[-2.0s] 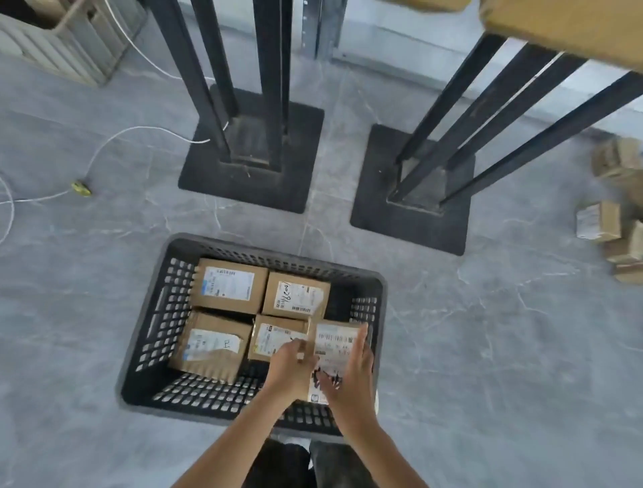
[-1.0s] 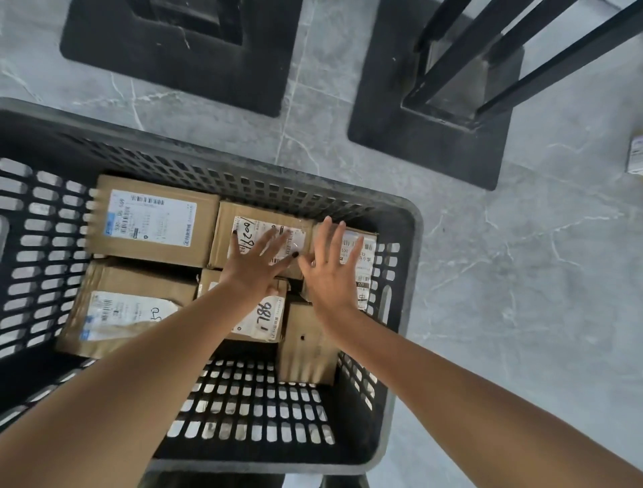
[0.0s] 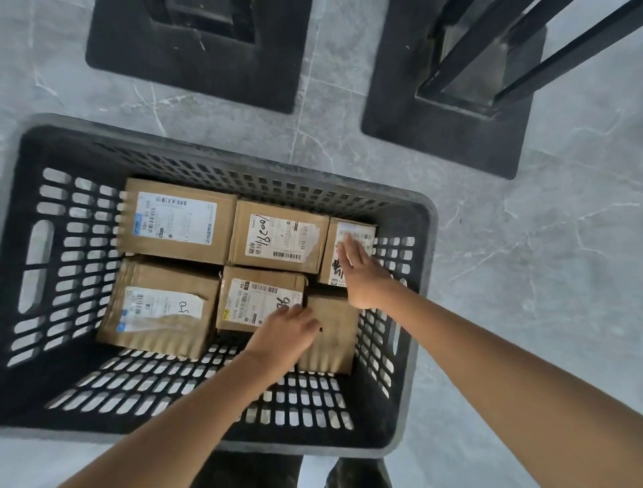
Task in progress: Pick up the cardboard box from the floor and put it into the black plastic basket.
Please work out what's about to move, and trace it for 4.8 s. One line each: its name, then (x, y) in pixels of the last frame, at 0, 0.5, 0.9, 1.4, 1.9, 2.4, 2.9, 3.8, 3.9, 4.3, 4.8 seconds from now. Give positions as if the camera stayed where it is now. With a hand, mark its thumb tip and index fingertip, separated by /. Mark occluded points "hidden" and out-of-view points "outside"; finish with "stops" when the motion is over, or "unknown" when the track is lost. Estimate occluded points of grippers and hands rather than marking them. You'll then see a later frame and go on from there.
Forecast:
left hand: (300, 344)/(312, 329) (301, 362)/(295, 356) (289, 361)/(286, 341) (109, 415)/(127, 398) unknown
right hand: (367, 285)/(342, 236) (347, 302)/(337, 272) (342, 320)/(336, 292) (385, 379)/(367, 372) unknown

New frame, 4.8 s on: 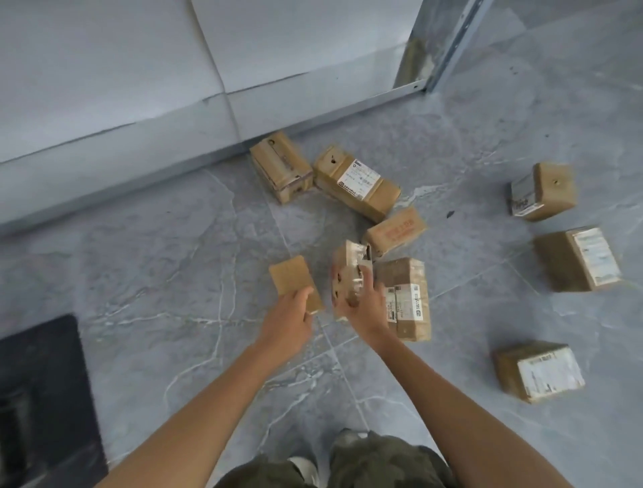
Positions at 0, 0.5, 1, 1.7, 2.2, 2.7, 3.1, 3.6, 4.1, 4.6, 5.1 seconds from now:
flat taped cardboard box with red print: (352, 276) hidden hidden hidden hidden hidden hidden hidden hidden hidden outside

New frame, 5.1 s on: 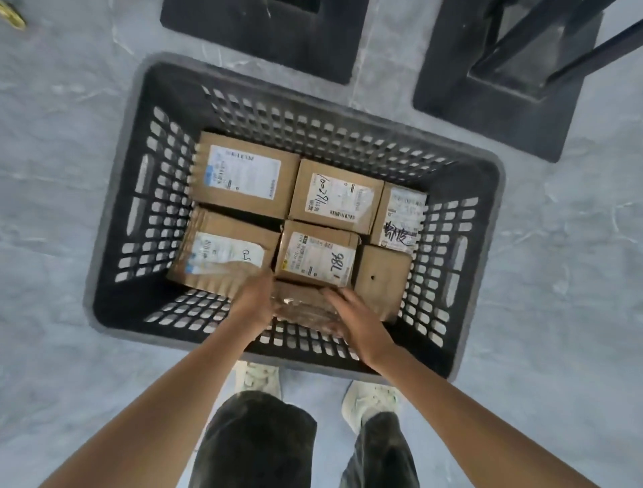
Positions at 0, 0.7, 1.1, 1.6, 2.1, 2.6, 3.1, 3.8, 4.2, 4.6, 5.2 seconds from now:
left hand: (274, 294)/(275, 280) (273, 290)/(266, 253) (265, 293)/(266, 293) (172, 127)/(204, 133) unknown
right hand: (328, 317)/(322, 285) (364, 304)/(357, 300) (364, 329)/(363, 328) (555, 283)/(530, 320) unknown

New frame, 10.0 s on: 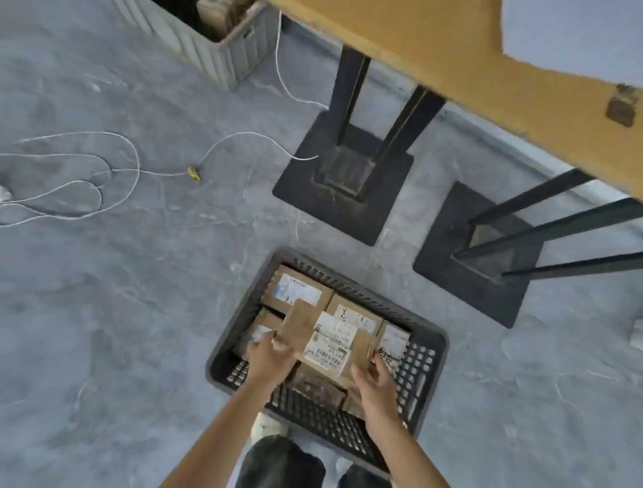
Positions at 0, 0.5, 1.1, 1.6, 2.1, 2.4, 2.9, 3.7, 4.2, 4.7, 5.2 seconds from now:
rectangular cardboard box with white label across the middle: (327, 342) (300, 294) stops
left hand: (292, 348)/(280, 333) (283, 305)/(282, 295) (287, 300)/(294, 293) unknown
right hand: (346, 363)/(368, 344) (319, 318)/(320, 300) (364, 320)/(354, 315) unknown

